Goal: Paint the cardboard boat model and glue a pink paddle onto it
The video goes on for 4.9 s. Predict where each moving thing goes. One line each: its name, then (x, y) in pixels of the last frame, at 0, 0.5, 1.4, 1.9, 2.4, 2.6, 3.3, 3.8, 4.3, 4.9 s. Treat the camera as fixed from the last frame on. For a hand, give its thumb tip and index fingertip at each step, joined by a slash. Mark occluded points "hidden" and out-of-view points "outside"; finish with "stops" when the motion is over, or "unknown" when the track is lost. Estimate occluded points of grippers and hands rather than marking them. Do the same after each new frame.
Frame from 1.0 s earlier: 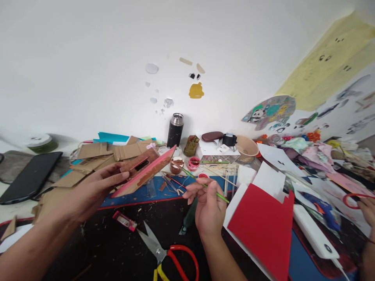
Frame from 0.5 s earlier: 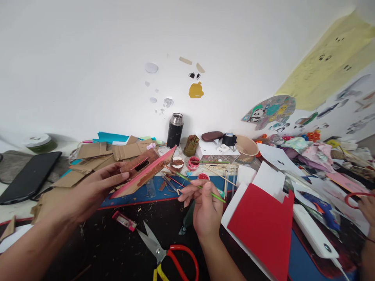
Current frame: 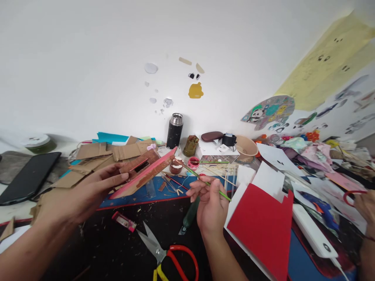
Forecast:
right hand: (217, 177)/(201, 180) (216, 177)/(201, 182) (221, 179)/(204, 182) (219, 179)/(203, 183) (219, 177)/(204, 181) (218, 179)/(202, 183) (219, 179)/(203, 182) (223, 178)/(207, 180) (225, 177)/(209, 179) (225, 175)/(209, 178)

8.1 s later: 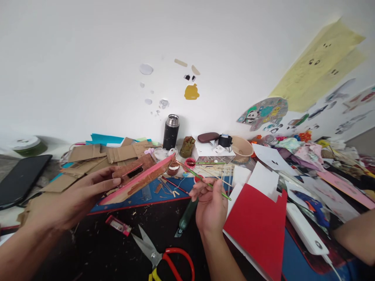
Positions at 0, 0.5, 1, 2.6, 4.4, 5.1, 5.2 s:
green paintbrush: (203, 180) (204, 179) (204, 180) (194, 187) (186, 192) (188, 192) (185, 194)
right hand: (220, 178)/(205, 182) (222, 177)/(206, 181) (222, 177)/(206, 181) (212, 184)/(196, 190) (201, 187)/(184, 195) (204, 187)/(188, 193) (199, 189)/(182, 197)

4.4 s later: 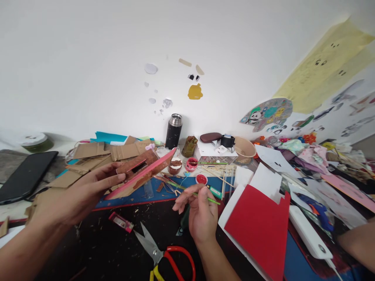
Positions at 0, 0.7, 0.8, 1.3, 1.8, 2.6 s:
green paintbrush: (189, 191) (191, 191) (187, 192) (190, 191) (194, 189) (177, 197)
right hand: (203, 186)/(187, 194) (207, 186)/(190, 192) (202, 188)/(185, 196) (205, 187)/(188, 193) (209, 186)/(192, 190) (194, 191)/(177, 200)

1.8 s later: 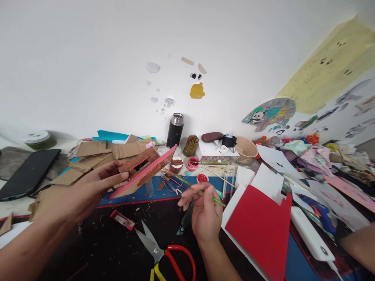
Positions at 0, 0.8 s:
green paintbrush: (195, 188) (178, 196)
right hand: (210, 185)/(193, 189) (195, 191)/(178, 199)

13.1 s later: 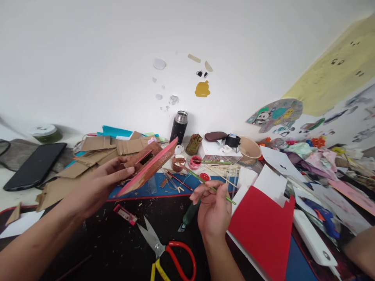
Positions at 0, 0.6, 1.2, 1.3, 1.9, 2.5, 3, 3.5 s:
green paintbrush: (209, 185) (184, 194) (178, 199) (179, 199) (190, 191) (183, 194) (186, 193) (175, 200)
right hand: (226, 183)/(208, 185) (199, 193)/(182, 198) (192, 193)/(175, 202) (193, 192)/(177, 200) (203, 188)/(187, 193) (198, 190)/(182, 197) (201, 188)/(184, 196) (191, 193)/(174, 203)

